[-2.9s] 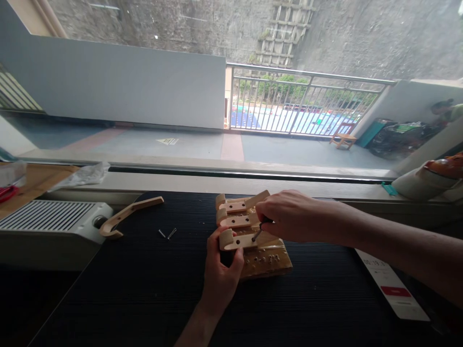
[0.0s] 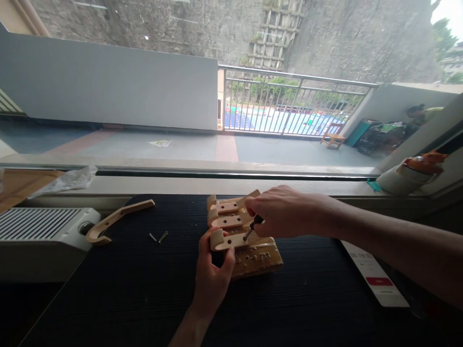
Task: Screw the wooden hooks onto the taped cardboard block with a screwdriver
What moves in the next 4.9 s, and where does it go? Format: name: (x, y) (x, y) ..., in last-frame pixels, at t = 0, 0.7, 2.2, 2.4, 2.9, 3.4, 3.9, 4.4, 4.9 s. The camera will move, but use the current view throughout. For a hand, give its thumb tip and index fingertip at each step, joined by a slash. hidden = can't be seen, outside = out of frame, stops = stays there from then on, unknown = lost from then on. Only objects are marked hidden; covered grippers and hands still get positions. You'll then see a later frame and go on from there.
black-handled screwdriver: (255, 223) (251, 225) (276, 224) (277, 223) (260, 224) (255, 227) (250, 230) stops
right hand: (261, 225)/(259, 223) (258, 226)/(254, 225) (282, 231)/(276, 219) (285, 230)/(276, 216) (271, 228)/(269, 230) unknown

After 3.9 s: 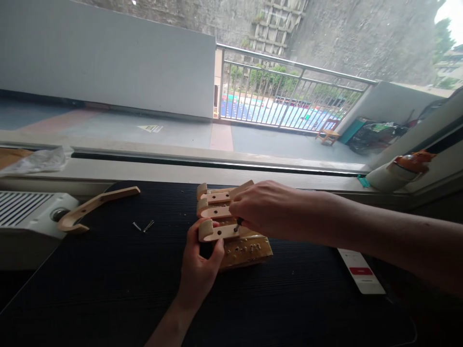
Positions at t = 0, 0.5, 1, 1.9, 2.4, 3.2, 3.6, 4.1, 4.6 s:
black-handled screwdriver: (239, 223) (244, 220) (242, 222) (242, 219) (244, 214) (247, 213) (241, 221) (237, 223) (247, 217)
right hand: (249, 219)/(250, 225) (254, 222)/(251, 222) (248, 215)/(251, 215) (252, 221)/(245, 222) (248, 214)/(248, 211) (252, 211)/(255, 215) (249, 218)/(247, 224) (242, 221)/(238, 229) (255, 218)/(251, 216)

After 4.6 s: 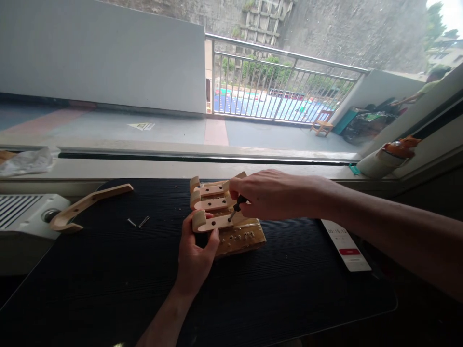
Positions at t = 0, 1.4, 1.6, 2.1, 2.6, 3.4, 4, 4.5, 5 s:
black-handled screwdriver: (239, 204) (245, 193) (244, 194) (237, 198) (236, 200) (236, 206) (236, 206) (241, 208) (265, 201)
left hand: (217, 227)/(208, 214) (217, 226)/(208, 213) (217, 225)/(207, 212) (216, 225)/(206, 211) (216, 225)/(206, 211) (217, 226)/(200, 207) (217, 228)/(205, 211) stops
right hand: (246, 204)/(243, 203) (248, 193)/(250, 197) (248, 196)/(252, 197) (246, 197)/(243, 205) (241, 199)/(244, 202) (247, 203)/(247, 206) (241, 206)/(242, 204) (243, 206)/(255, 211) (261, 207)/(257, 198)

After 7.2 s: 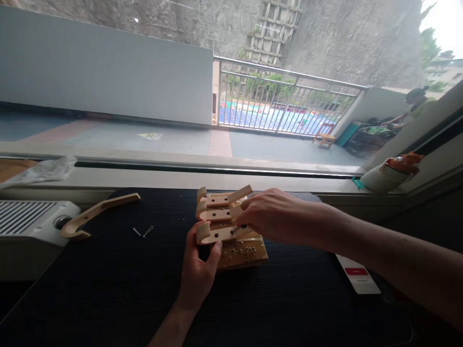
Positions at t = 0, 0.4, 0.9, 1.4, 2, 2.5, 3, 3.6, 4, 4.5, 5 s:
black-handled screwdriver: (242, 227) (245, 224) (275, 224) (280, 227) (280, 229) (270, 220) (268, 215) (264, 214) (260, 224) (236, 229) (232, 228)
metal screw: (136, 231) (136, 231) (136, 231) hidden hidden (231, 231) (220, 232) (218, 232) (217, 232) hidden hidden
left hand: (219, 241)/(207, 224) (218, 242)/(205, 221) (128, 225)/(124, 228) unknown
right hand: (252, 225)/(250, 232) (250, 224)/(252, 231) (277, 228)/(267, 229) (285, 231)/(273, 230) (284, 237)/(274, 233) (284, 225)/(261, 208) (274, 217)/(259, 212) (270, 220)/(258, 213) (265, 226)/(252, 225) (244, 232)/(225, 229) (240, 237)/(228, 240)

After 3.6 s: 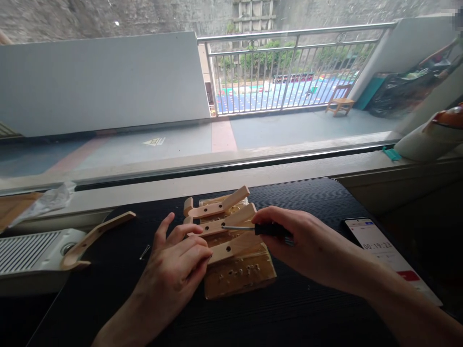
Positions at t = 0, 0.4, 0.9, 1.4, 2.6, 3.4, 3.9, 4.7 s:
black-handled screwdriver: (259, 229) (250, 250) (215, 265) (207, 266) (192, 274) (191, 261) (194, 248) (188, 254)
left hand: (204, 253)/(213, 257) (200, 256)/(213, 248) (198, 260)/(215, 236) (204, 257)/(219, 241) (211, 270)/(210, 251) (207, 268)/(208, 249) (208, 265)/(208, 250) (208, 263)/(207, 252)
right hand: (268, 237)/(252, 229) (258, 254)/(241, 253) (225, 271)/(201, 265) (218, 282)/(206, 283) (202, 268)/(205, 279) (205, 252)/(204, 260) (208, 242)/(212, 256) (195, 265)/(204, 269)

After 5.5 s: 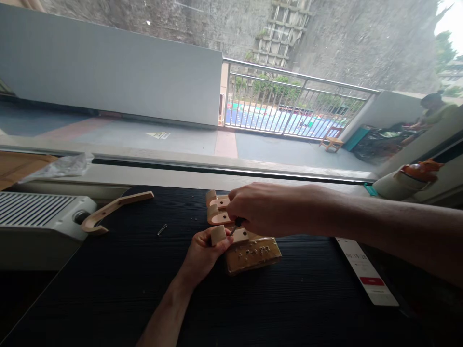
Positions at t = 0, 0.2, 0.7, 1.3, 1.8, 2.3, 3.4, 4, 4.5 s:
black-handled screwdriver: (237, 224) (235, 224) (236, 223) (232, 222) (237, 226) (235, 217) (234, 214) (234, 218) (232, 233)
right hand: (248, 222)/(245, 227) (241, 223)/(239, 224) (243, 223)/(247, 232) (237, 226)/(237, 229) (243, 231)/(240, 238) (243, 225)/(243, 226) (234, 225)/(236, 218) (234, 228)/(237, 221) (238, 225)/(241, 226)

